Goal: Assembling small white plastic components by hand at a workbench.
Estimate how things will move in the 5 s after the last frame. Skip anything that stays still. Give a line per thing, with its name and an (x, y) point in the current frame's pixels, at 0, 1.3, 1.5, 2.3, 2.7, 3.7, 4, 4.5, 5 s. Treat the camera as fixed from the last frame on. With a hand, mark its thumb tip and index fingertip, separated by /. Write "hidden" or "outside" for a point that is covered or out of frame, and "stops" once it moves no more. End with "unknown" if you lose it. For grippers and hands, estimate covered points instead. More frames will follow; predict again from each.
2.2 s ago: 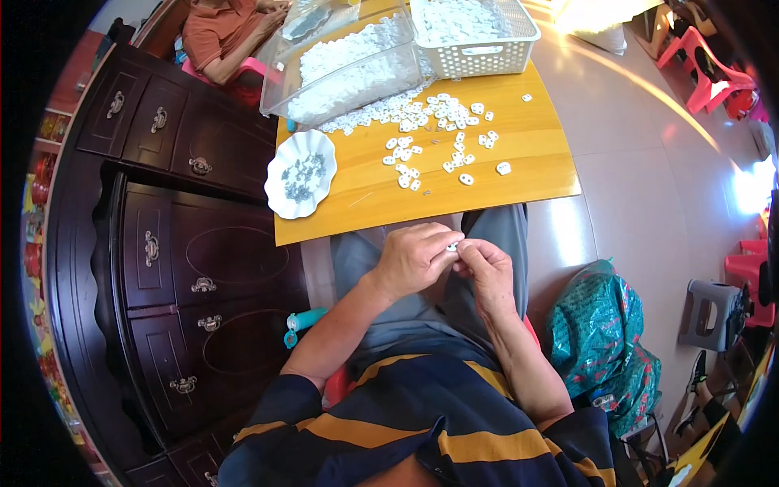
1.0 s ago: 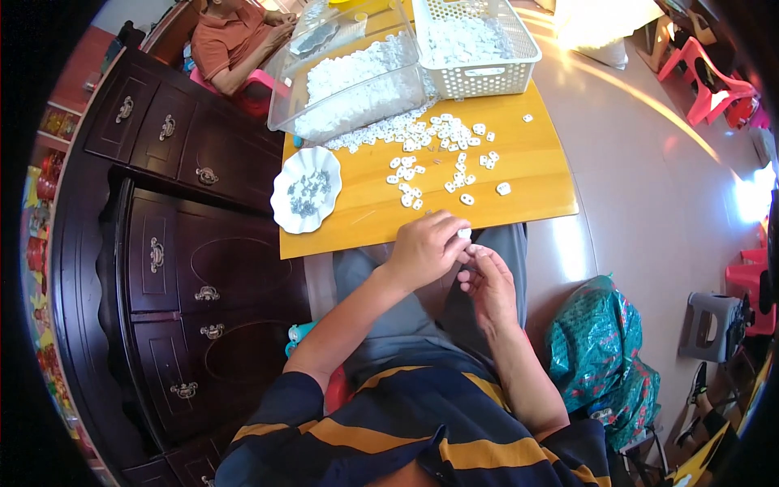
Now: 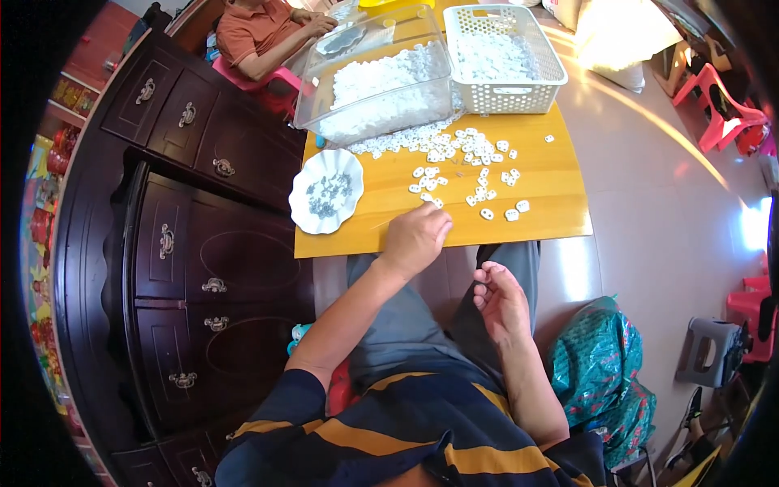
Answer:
small white plastic insert: hidden hidden hidden hidden hidden hidden (478, 227) (463, 273) (465, 273)
left hand: (450, 226)/(447, 223) (449, 281)/(445, 279) (447, 285)/(443, 284) (435, 278)/(436, 284) (437, 272)/(437, 280) (431, 270)/(433, 271) (432, 267)/(433, 270) (452, 272)/(452, 271) (451, 272)/(449, 271)
right hand: (498, 266)/(487, 265) (461, 284)/(459, 286) (461, 289)/(462, 288) (441, 279)/(441, 282) (459, 199)/(464, 199) (460, 179)/(467, 174) (478, 228)/(478, 223) (469, 274)/(467, 268) (468, 273)/(467, 269)

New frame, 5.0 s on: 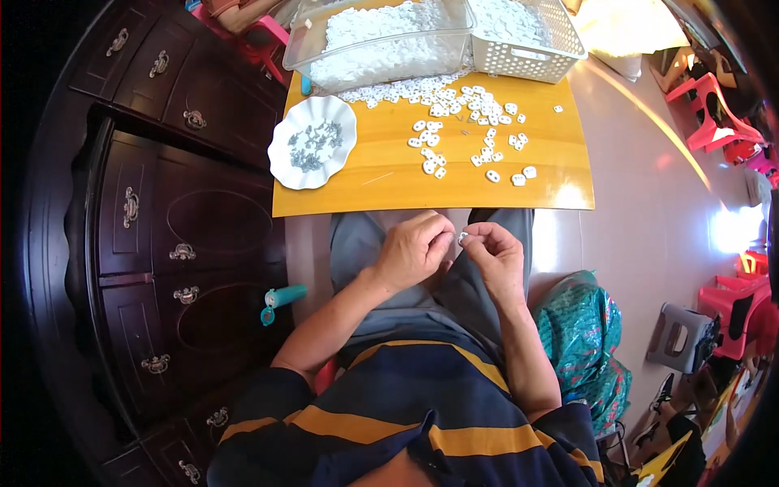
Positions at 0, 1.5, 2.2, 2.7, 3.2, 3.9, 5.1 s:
white two-hole plastic shell: hidden hidden (430, 135) (430, 136) (462, 218) (466, 228) (469, 230)
left hand: (450, 236)/(448, 235) (434, 187)/(435, 179) (430, 137)/(429, 133) (430, 137)/(430, 127) (462, 217)/(467, 211) (464, 226)/(471, 220) (468, 241)/(475, 220)
right hand: (466, 238)/(465, 232) (474, 233)/(472, 227) (478, 231)/(477, 227) (480, 230)/(478, 226) (476, 231)/(477, 226) (474, 232)/(472, 228) (480, 227)/(469, 228)

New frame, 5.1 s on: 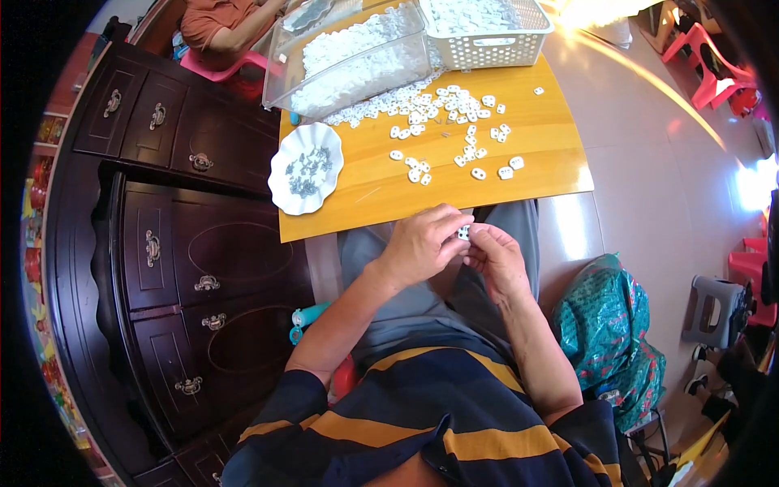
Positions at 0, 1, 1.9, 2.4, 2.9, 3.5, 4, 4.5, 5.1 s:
small white plastic insert: (464, 231) (466, 234) (462, 232) (494, 190) (497, 176) hidden hidden (490, 179) (490, 179)
left hand: (463, 243)/(467, 221) (466, 238)/(467, 224) (462, 237)/(462, 224) (417, 170)/(416, 167) (427, 156)/(424, 158) (414, 146)/(410, 145) (394, 217)/(393, 213) (415, 229)/(417, 227) (432, 238)/(435, 231)
right hand: (475, 227)/(465, 230) (476, 230)/(465, 232) (472, 229)/(463, 231) (503, 185)/(504, 192) (506, 169)/(514, 175) (474, 170)/(481, 167) (441, 164)/(451, 162) (447, 219)/(452, 226) (457, 234)/(453, 227)

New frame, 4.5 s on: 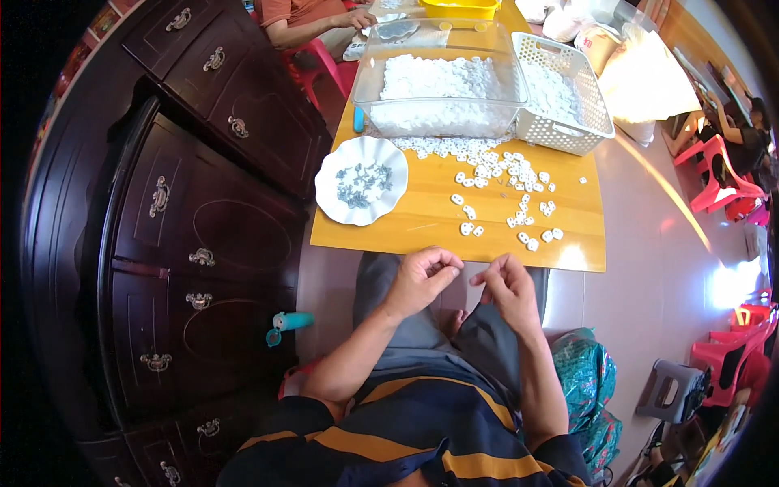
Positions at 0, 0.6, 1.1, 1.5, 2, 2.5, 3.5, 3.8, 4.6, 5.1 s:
white two-hole plastic shell: (458, 198) (458, 198) (458, 198) (458, 198) (458, 198) (458, 198) (450, 202) (467, 247) (479, 276) (481, 281)
left hand: (456, 270)/(459, 268) (466, 282)/(471, 276) (475, 283)/(480, 270) (474, 282)/(480, 270) (475, 282)/(481, 272) (477, 282)/(486, 272) (447, 203)/(447, 198) (464, 253)/(470, 241) (472, 285)/(481, 271) (477, 286)/(485, 274)
right hand: (488, 268)/(489, 275) (489, 283)/(486, 276) (487, 281)/(485, 276) (484, 281)/(482, 278) (486, 282)/(484, 277) (482, 283)/(480, 278) (495, 277)/(494, 273) (496, 276)/(494, 271) (490, 280)/(487, 276) (486, 281)/(484, 278)

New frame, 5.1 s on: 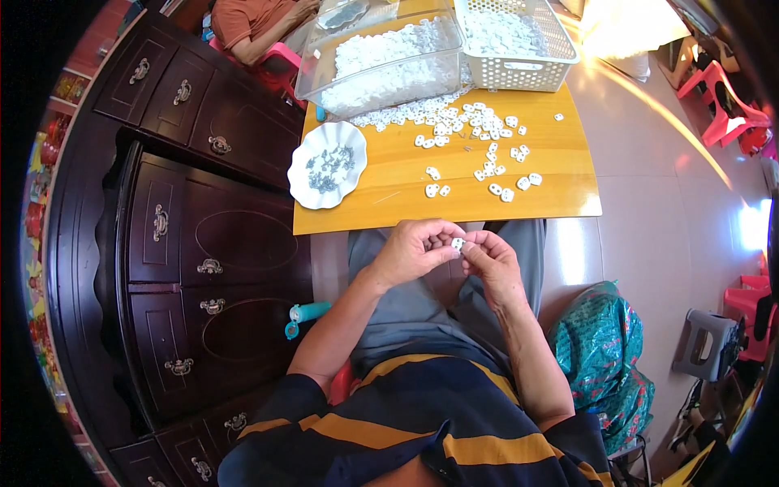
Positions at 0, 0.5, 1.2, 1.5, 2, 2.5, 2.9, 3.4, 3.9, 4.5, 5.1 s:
small white plastic insert: (463, 245) (459, 244) (461, 243) (463, 243) (463, 243) (466, 243) (467, 239) (471, 237) (498, 206) (514, 195) (514, 195)
white two-hole plastic shell: (456, 243) (458, 243) (461, 243) (463, 243) (464, 243) (466, 243) (467, 239) (472, 237) (498, 206) hidden hidden
left hand: (455, 250)/(461, 235) (456, 254)/(465, 236) (461, 255)/(466, 233) (464, 255)/(467, 231) (464, 252)/(467, 233) (469, 250)/(470, 235) (470, 248)/(471, 234) (473, 246)/(477, 231) (498, 210)/(497, 201) (488, 186)/(494, 172) (461, 155)/(463, 150)
right hand: (465, 243)/(463, 240) (464, 244)/(458, 243) (473, 238)/(461, 241) (471, 237)/(462, 242) (472, 238)/(463, 242) (475, 238)/(467, 242) (477, 235)/(468, 240) (481, 233)/(472, 237) (504, 226)/(494, 227) stops

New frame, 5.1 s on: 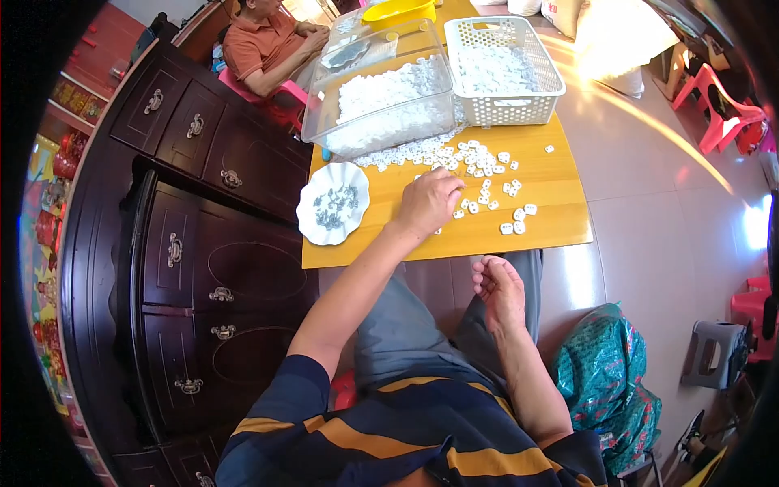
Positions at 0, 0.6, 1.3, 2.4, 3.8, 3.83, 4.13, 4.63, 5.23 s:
left hand: (458, 192)/(460, 188) (461, 189)/(462, 187) (460, 185)/(456, 181) (438, 180)/(440, 179) (400, 258)/(404, 254) (400, 259)/(404, 255) (411, 260)/(415, 252) (443, 274)/(445, 262) (452, 276)/(456, 267)

